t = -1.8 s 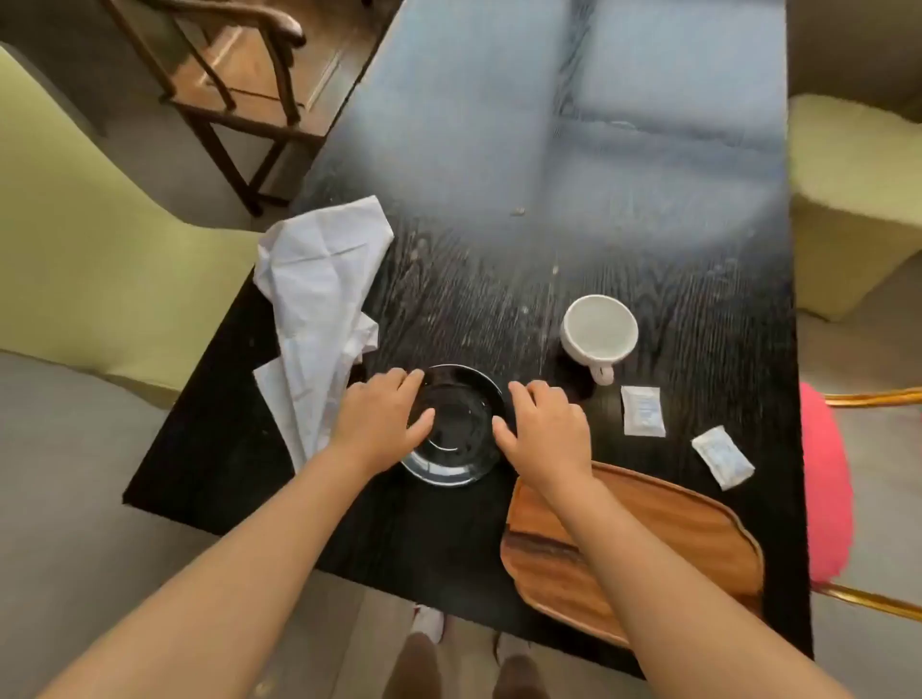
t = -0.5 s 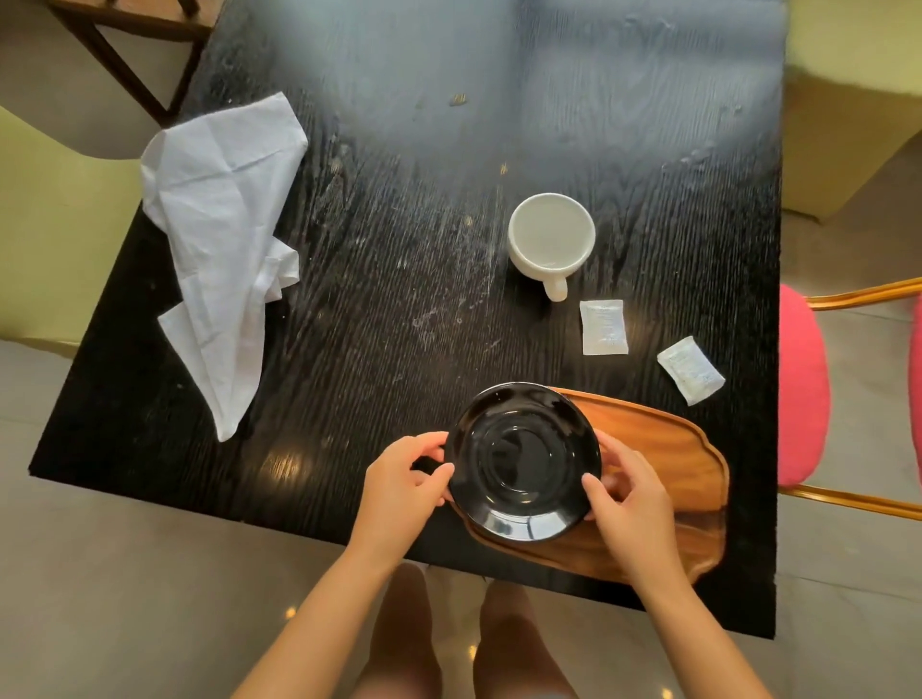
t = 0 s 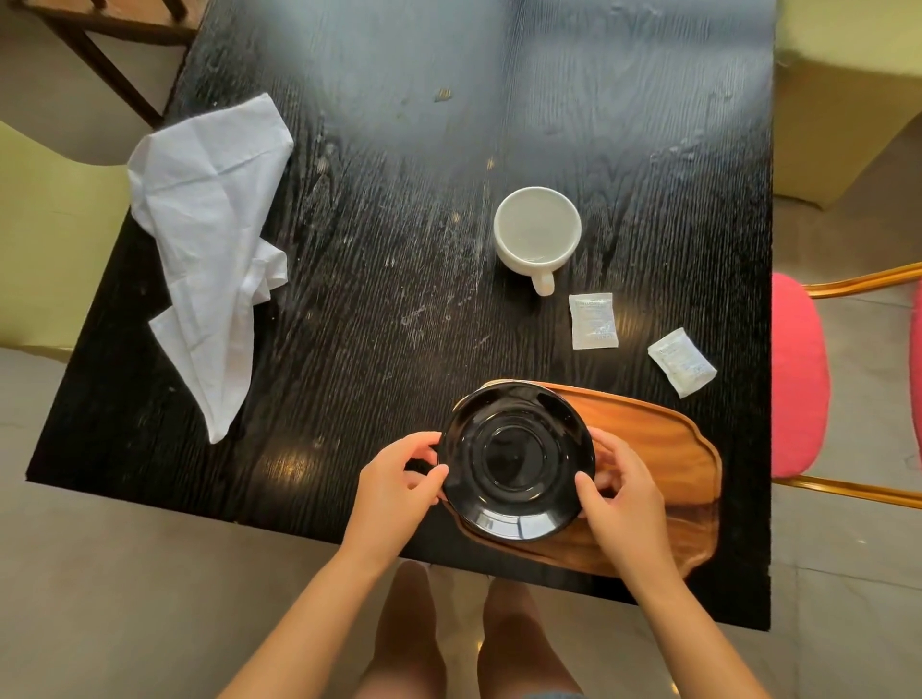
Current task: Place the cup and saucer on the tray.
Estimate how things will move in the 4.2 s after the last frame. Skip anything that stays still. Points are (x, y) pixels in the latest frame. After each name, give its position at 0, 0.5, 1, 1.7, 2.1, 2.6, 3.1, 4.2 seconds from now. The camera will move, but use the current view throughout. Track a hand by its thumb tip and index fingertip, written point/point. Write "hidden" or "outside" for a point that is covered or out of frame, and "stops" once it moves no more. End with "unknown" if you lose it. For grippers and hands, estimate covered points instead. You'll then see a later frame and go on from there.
white cup: (537, 232) (537, 232) (517, 248) (512, 257) (523, 347) (518, 444) (517, 448) (516, 457)
left hand: (446, 468)/(446, 432) (471, 281)/(505, 219) (489, 337)/(512, 284) (498, 301)/(484, 217) (502, 399)/(500, 300) (503, 495)/(491, 399) (492, 502)/(486, 404) (473, 466)/(465, 395)
right hand: (575, 475)/(578, 428) (548, 312)/(567, 252) (569, 297)/(541, 260) (514, 298)/(543, 231) (534, 404)/(557, 312) (532, 496)/(546, 398) (575, 469)/(567, 446) (572, 445)/(567, 418)

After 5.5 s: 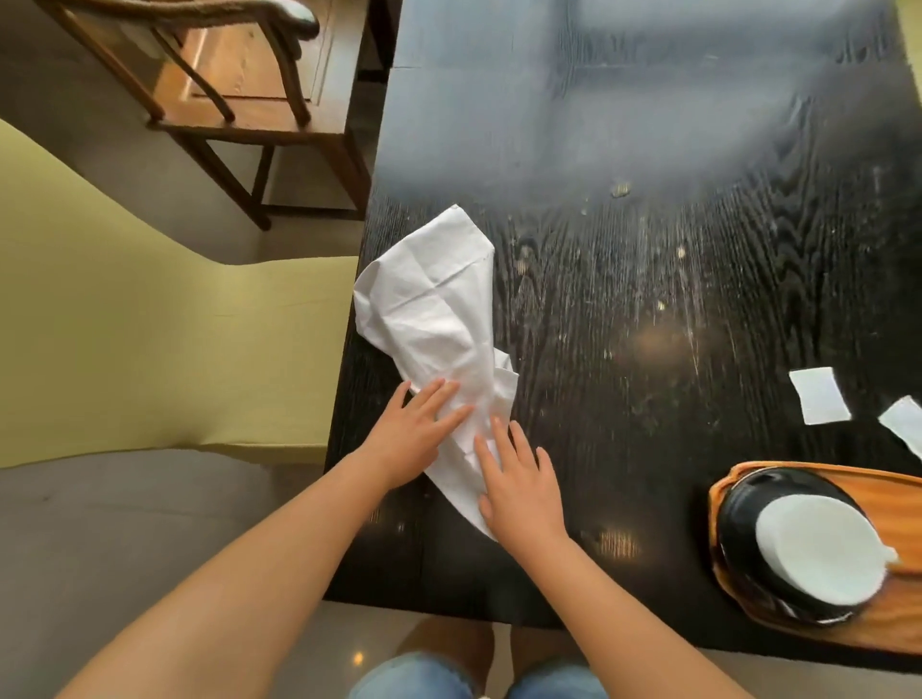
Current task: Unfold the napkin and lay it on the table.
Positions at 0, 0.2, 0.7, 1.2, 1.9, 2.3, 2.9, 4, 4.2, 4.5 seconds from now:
white cloth napkin: (442, 346) (441, 341) (488, 418) (589, 348) (589, 396) (549, 369) (583, 54) (517, 364) (507, 382) (508, 428)
left hand: (434, 437)/(469, 397) (442, 433)/(448, 430) (500, 386)/(501, 394) (622, 221)/(629, 215) (736, 197)/(602, 188) (419, 221)/(407, 229) outside (382, 515)/(384, 511) (370, 535)/(373, 536) (361, 581)/(362, 576)
right hand: (481, 504)/(485, 439) (499, 484)/(497, 476) (589, 373)/(576, 370) (765, 140)/(740, 11) (819, 114)/(865, 134) (902, 199)/outside outside (631, 523)/(627, 521) (628, 550)/(625, 540) (633, 613)/(625, 601)

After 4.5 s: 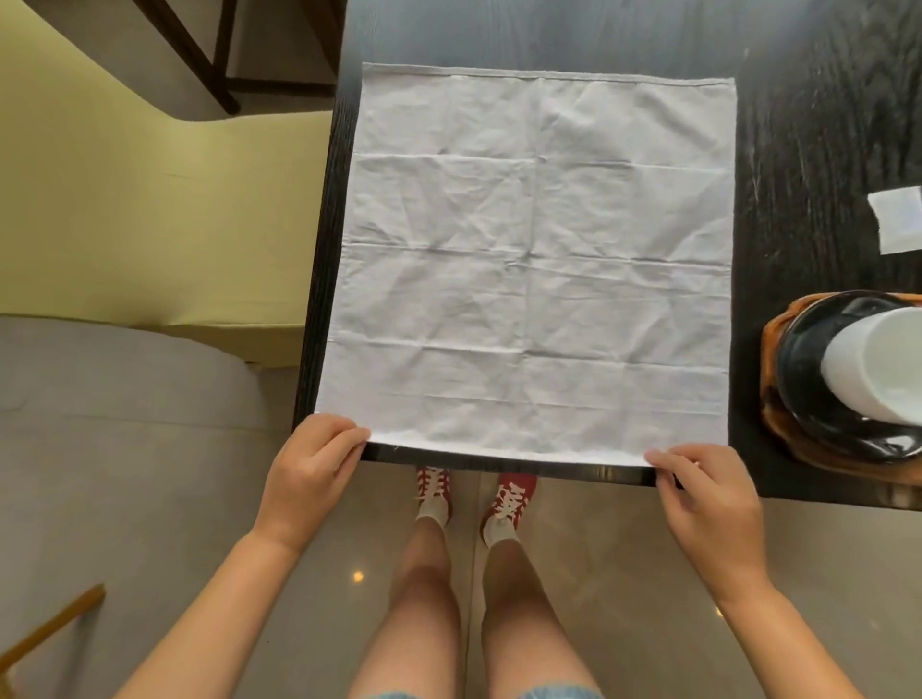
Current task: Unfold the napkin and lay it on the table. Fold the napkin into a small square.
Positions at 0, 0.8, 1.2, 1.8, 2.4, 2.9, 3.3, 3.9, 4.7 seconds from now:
left hand: (355, 433)/(357, 431) (498, 386)/(496, 333) (422, 323)/(384, 269) (433, 253)/(411, 200) (534, 169)/(533, 113) (426, 138)/(401, 77) (430, 426)/(431, 364) (396, 449)/(393, 451) (385, 239)/(395, 235)
right hand: (668, 462)/(657, 451) (547, 388)/(563, 334) (628, 351)/(667, 304) (661, 268)/(703, 219) (557, 167)/(569, 116) (644, 139)/(674, 83) (596, 447)/(593, 392) (637, 477)/(629, 469) (663, 292)/(652, 277)

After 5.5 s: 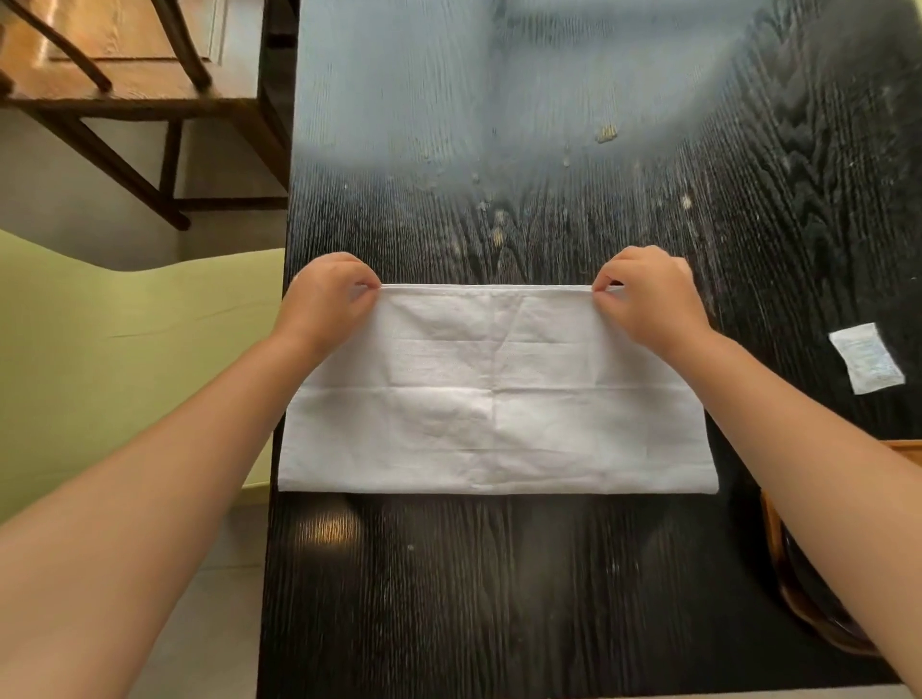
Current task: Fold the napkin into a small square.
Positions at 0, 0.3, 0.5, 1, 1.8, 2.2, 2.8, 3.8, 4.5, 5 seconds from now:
white cloth napkin: (494, 389) (494, 383) (489, 407) (493, 490) (493, 490) (493, 490) (493, 490) (493, 490) (470, 565) (433, 549)
left hand: (366, 288)/(373, 289) (370, 285)/(370, 274) (367, 309)/(369, 309) (385, 381)/(376, 329) (375, 427)/(346, 365) (520, 538)/(508, 477) (386, 559)/(355, 490) (561, 615)/(548, 542) (641, 517)/(615, 492) (362, 513)/(379, 507)
right hand: (607, 288)/(600, 292) (610, 279)/(601, 280) (607, 303)/(598, 310) (575, 394)/(576, 346) (634, 415)/(664, 356) (533, 536)/(541, 470) (620, 548)/(628, 476) (741, 654)/(762, 627) (604, 658)/(604, 667) (361, 695)/(355, 664)

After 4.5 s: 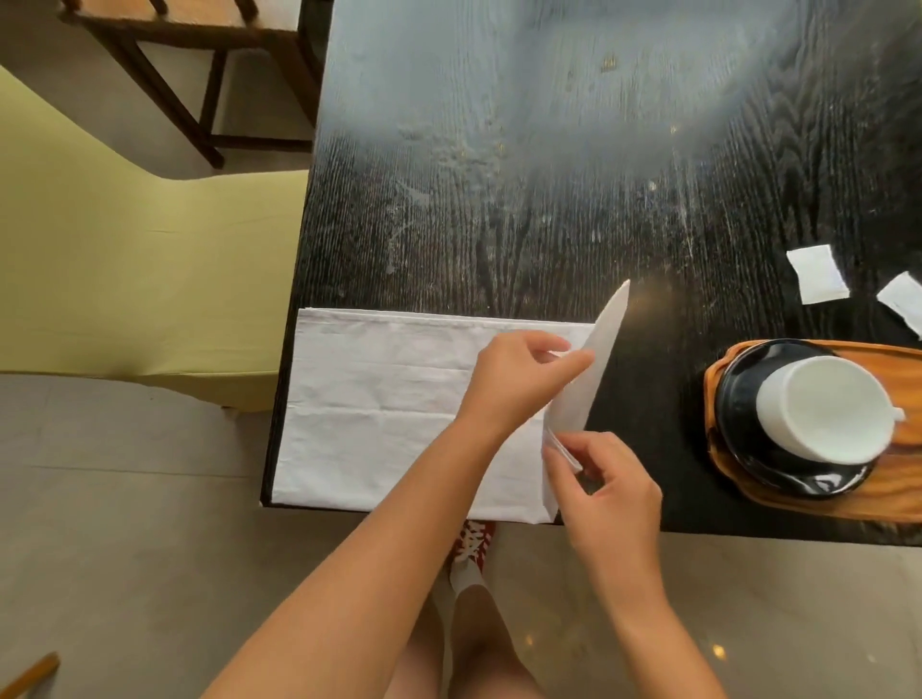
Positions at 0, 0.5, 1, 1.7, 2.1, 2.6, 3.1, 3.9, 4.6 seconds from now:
white cloth napkin: (447, 412) (416, 395) (400, 404) (392, 410) (401, 405) (493, 395) stops
left hand: (587, 347)/(572, 342) (359, 337)/(374, 334) (322, 334)/(330, 330) (296, 355)/(298, 354) (310, 362)/(286, 302) (427, 370)/(429, 323) (431, 377)/(428, 323) (434, 372)/(426, 320) (430, 457)/(423, 400)
right hand: (543, 449)/(540, 446) (346, 449)/(344, 432) (296, 470)/(291, 452) (304, 502)/(302, 499) (353, 473)/(351, 409) (444, 454)/(449, 389) (498, 352)/(520, 301) (551, 434)/(573, 383) (556, 440)/(568, 391)

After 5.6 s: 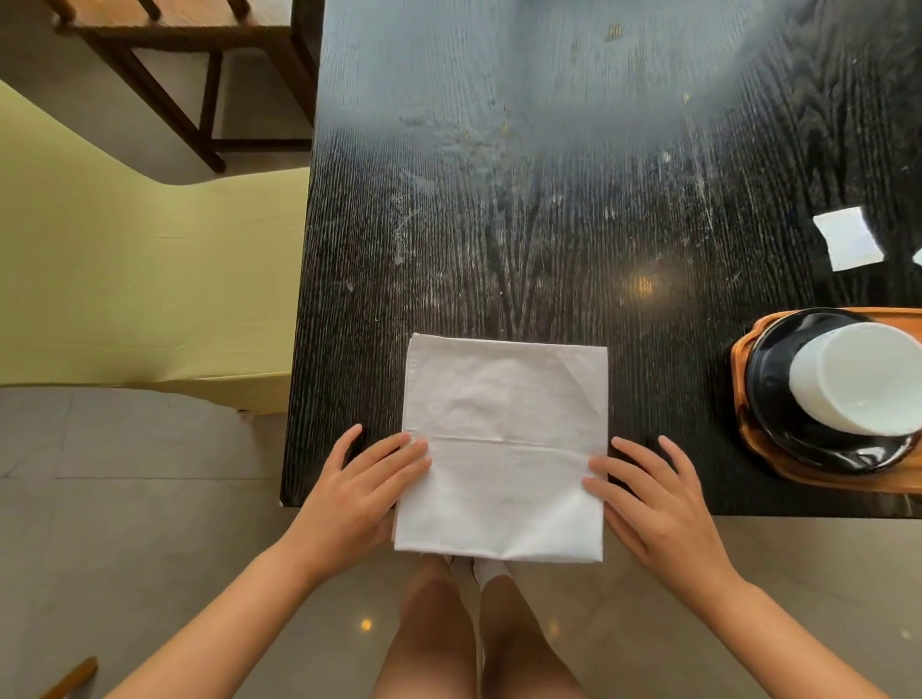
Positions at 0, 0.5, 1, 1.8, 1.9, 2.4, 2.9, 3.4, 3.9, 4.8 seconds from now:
white cloth napkin: (504, 445) (510, 397) (511, 386) (506, 382) (506, 382) (511, 390) (504, 406) (506, 402) (509, 413) (508, 410)
left hand: (400, 492)/(426, 455) (408, 415)/(411, 407) (415, 376)/(408, 395) (498, 393)/(493, 340) (500, 396)/(492, 339) (456, 367)/(448, 318) (536, 395)/(545, 330) (516, 414)/(516, 350) (469, 520)/(489, 455) (461, 454)/(475, 424)
right hand: (602, 491)/(591, 478) (617, 430)/(605, 440) (609, 407)/(609, 419) (513, 394)/(523, 341) (523, 398)/(533, 339) (554, 427)/(578, 368) (540, 524)/(539, 474) (564, 497)/(538, 480) (568, 492)/(561, 504) (549, 424)/(540, 409)

